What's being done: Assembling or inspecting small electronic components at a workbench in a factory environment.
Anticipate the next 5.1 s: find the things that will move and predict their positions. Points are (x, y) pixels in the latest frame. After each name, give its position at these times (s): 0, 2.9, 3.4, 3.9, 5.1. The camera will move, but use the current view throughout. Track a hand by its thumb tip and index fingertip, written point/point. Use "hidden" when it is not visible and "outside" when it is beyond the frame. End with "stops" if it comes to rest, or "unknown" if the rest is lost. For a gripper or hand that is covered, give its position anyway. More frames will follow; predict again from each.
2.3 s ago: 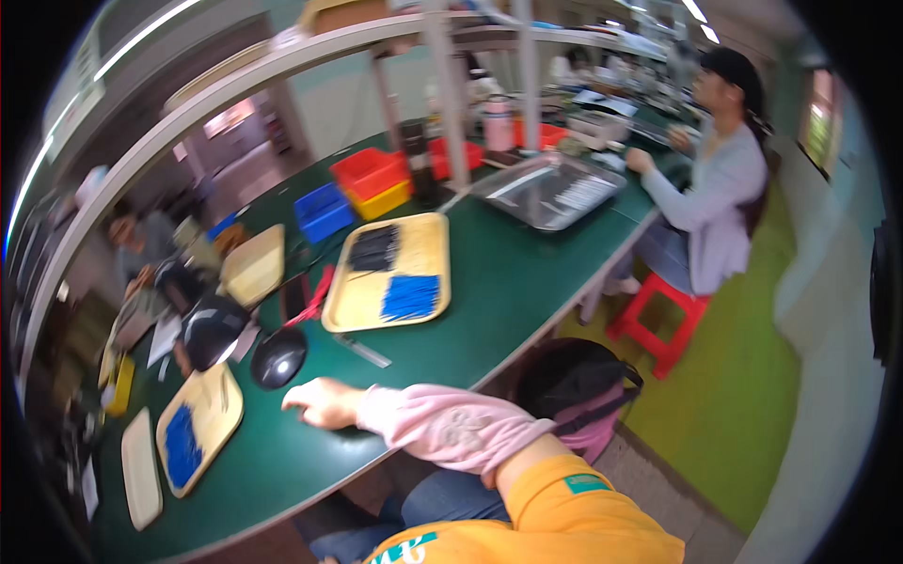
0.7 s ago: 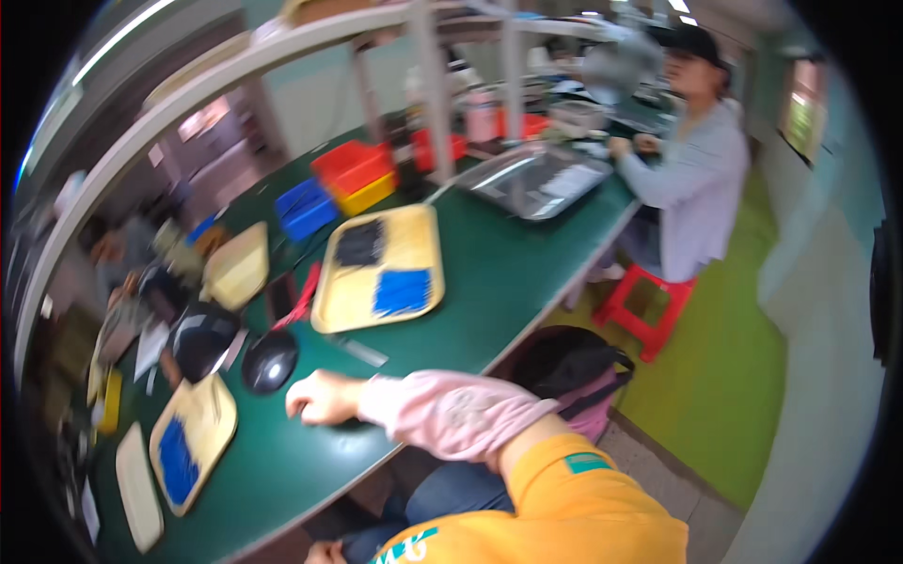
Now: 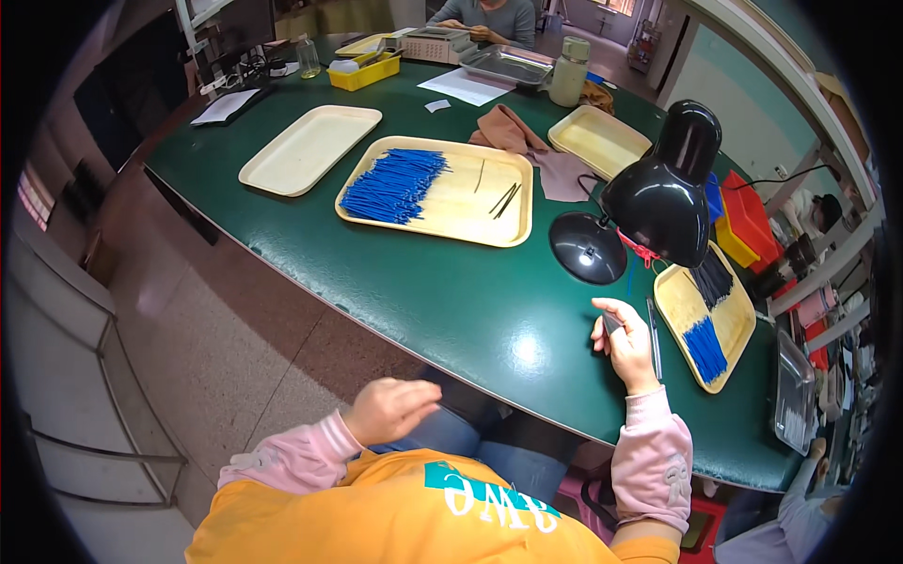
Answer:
right hand: (610, 321)/(597, 302) (535, 452)/(530, 426) (504, 356)/(488, 337) (529, 390)/(503, 358) (568, 360)/(547, 352)

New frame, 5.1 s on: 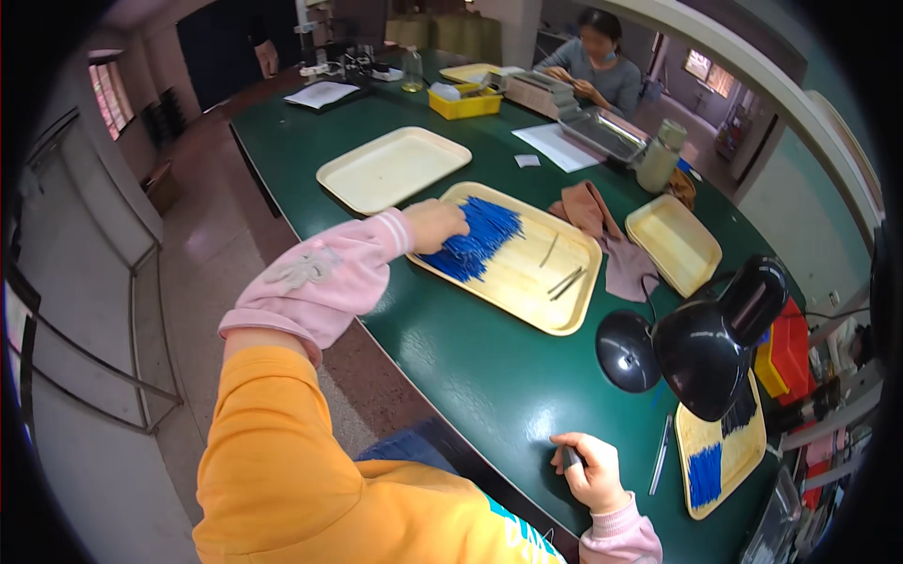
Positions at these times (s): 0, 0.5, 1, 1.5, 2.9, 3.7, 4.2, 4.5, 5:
bundle of blue wires: hidden (458, 219) (578, 373) hidden (601, 413) (590, 416) (595, 412) (581, 412) (592, 408)
left hand: (443, 241)/(462, 235) (444, 225)/(465, 211) (599, 401)/(591, 397) (597, 445)/(614, 441) (628, 387)/(644, 386) (619, 399)/(623, 403) (615, 401)/(624, 399) (612, 404)/(619, 403) (613, 378)/(626, 393)
right hand: (575, 453)/(558, 441) (574, 446)/(557, 437) (628, 429)/(633, 406) (585, 442)/(598, 410) (565, 433)/(571, 429) (563, 423)/(557, 426) (565, 422)/(553, 425) (559, 427)/(547, 428) (568, 425)/(552, 426)

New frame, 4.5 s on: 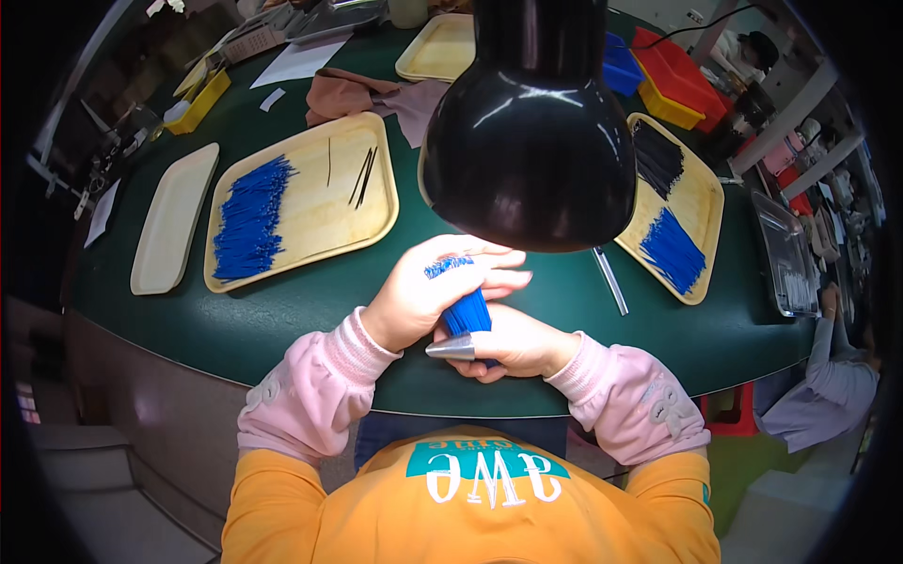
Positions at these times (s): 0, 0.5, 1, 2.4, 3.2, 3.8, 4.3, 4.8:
bundle of blue wires: (463, 306) (467, 295) (467, 306) (487, 287) (458, 256) (407, 240) (443, 269) (462, 301)
left hand: (488, 275)/(502, 261) (445, 259)/(499, 247) (479, 284)/(494, 257) (444, 269)/(517, 247) (493, 266)/(489, 261) (446, 229)/(443, 237) (484, 268)/(479, 280) (507, 315)/(501, 313)
right hand: (449, 341)/(445, 345) (459, 330)/(448, 340) (449, 336)/(439, 342) (475, 331)/(467, 342) (552, 220)/(534, 221) (540, 235)/(525, 233) (551, 241)/(532, 244) (499, 298)/(496, 269)

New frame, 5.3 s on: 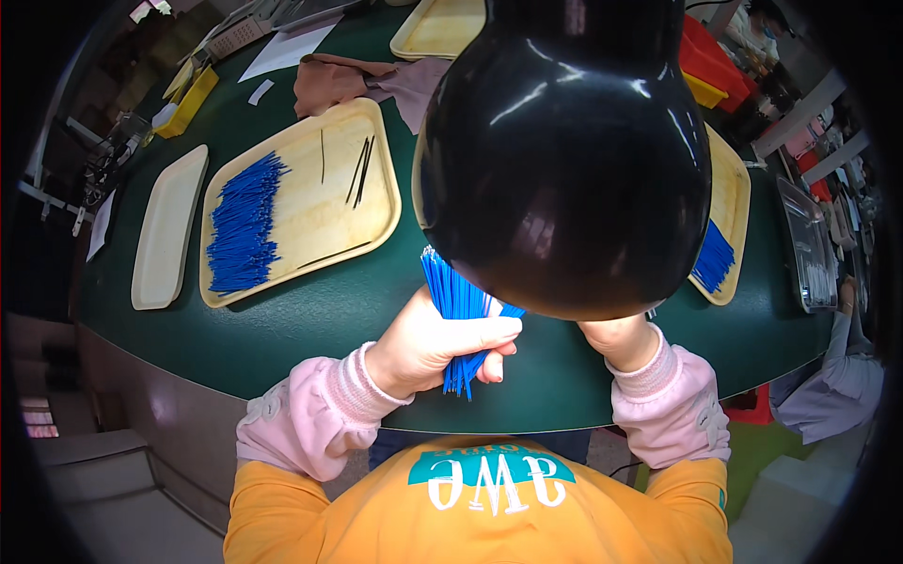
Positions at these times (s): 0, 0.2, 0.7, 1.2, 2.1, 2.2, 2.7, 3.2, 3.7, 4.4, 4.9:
left hand: (511, 327)/(518, 312) (512, 330)/(528, 308) (510, 338)/(526, 313) (517, 338)/(519, 319) (503, 328)/(508, 324) (502, 328)/(507, 324) (521, 323)/(537, 315) (513, 322)/(514, 319) (507, 310)/(506, 311) (504, 310)/(503, 311) (511, 319)/(507, 323)
right hand: (572, 281)/(558, 257) (570, 292)/(558, 268) (563, 322)/(563, 264) (560, 298)/(553, 267) (588, 282)/(561, 271) (590, 280)/(563, 270) (566, 286)/(556, 262) (550, 300)/(542, 281) (581, 289)/(577, 272) (567, 285)/(568, 262) (572, 288)/(568, 261)

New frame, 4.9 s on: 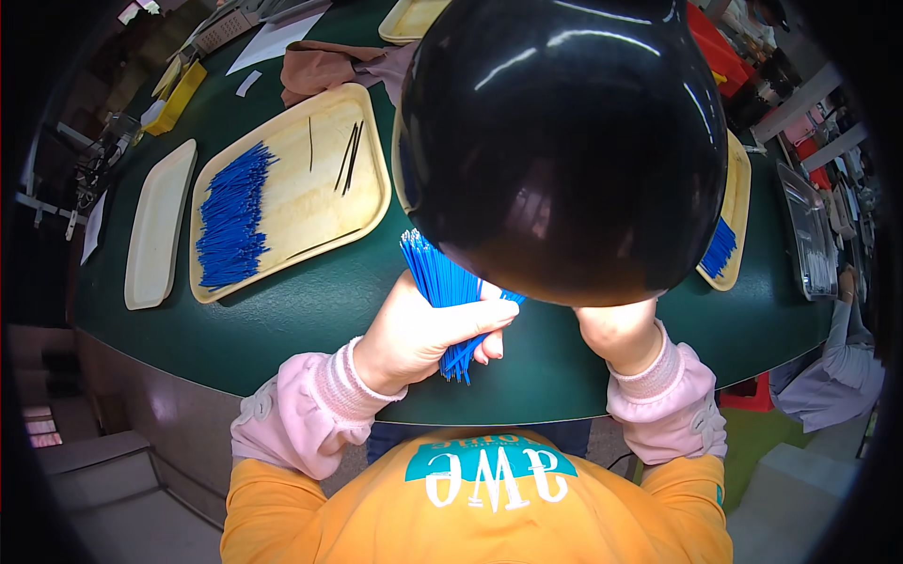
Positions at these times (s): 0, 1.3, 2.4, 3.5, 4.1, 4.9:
left hand: (509, 306)/(504, 310) (509, 316)/(509, 306) (519, 322)/(521, 305) (512, 314)/(515, 297) (513, 309)/(504, 301) (508, 301)/(504, 305)
right hand: (572, 272)/(568, 244) (581, 269)/(562, 268) (571, 270)/(558, 246) (576, 261)/(559, 267) (575, 264)/(556, 270) (566, 258)/(561, 248)

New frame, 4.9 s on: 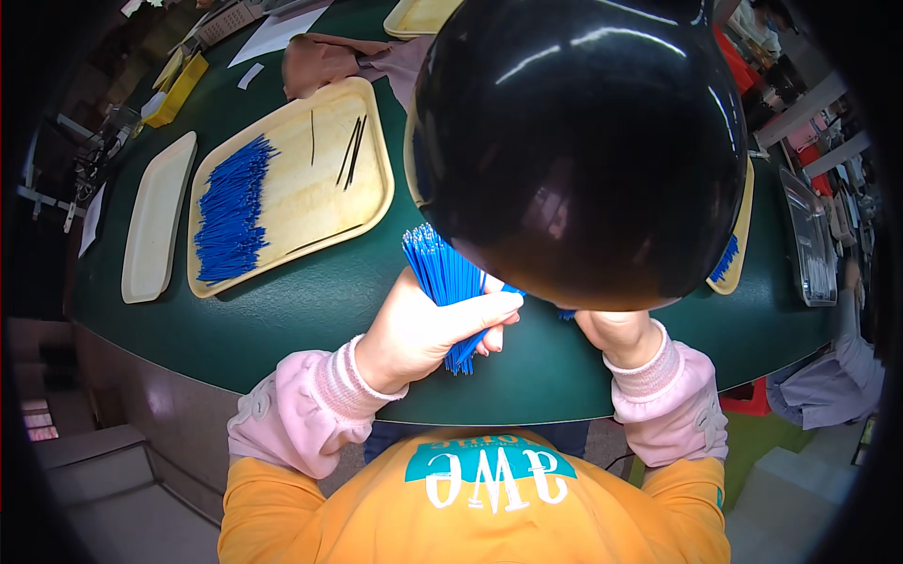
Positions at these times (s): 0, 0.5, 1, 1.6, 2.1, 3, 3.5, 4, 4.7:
bundle of blue wires: (451, 290) (450, 291) (466, 308) (457, 302) (466, 305) (460, 304) (456, 303) (462, 308) (455, 302)
left hand: (512, 300)/(507, 304) (509, 299)/(504, 303) (525, 320)/(532, 312) (512, 316)/(507, 313) (516, 321)/(518, 307) unknown
right hand: (570, 258)/(566, 248) (582, 251)/(570, 227) (561, 281)/(550, 268) (566, 272)/(558, 243) (535, 302)/(536, 274) (567, 287)/(566, 280) (573, 272)/(559, 268) (529, 314)/(528, 285) (594, 259)/(571, 254)

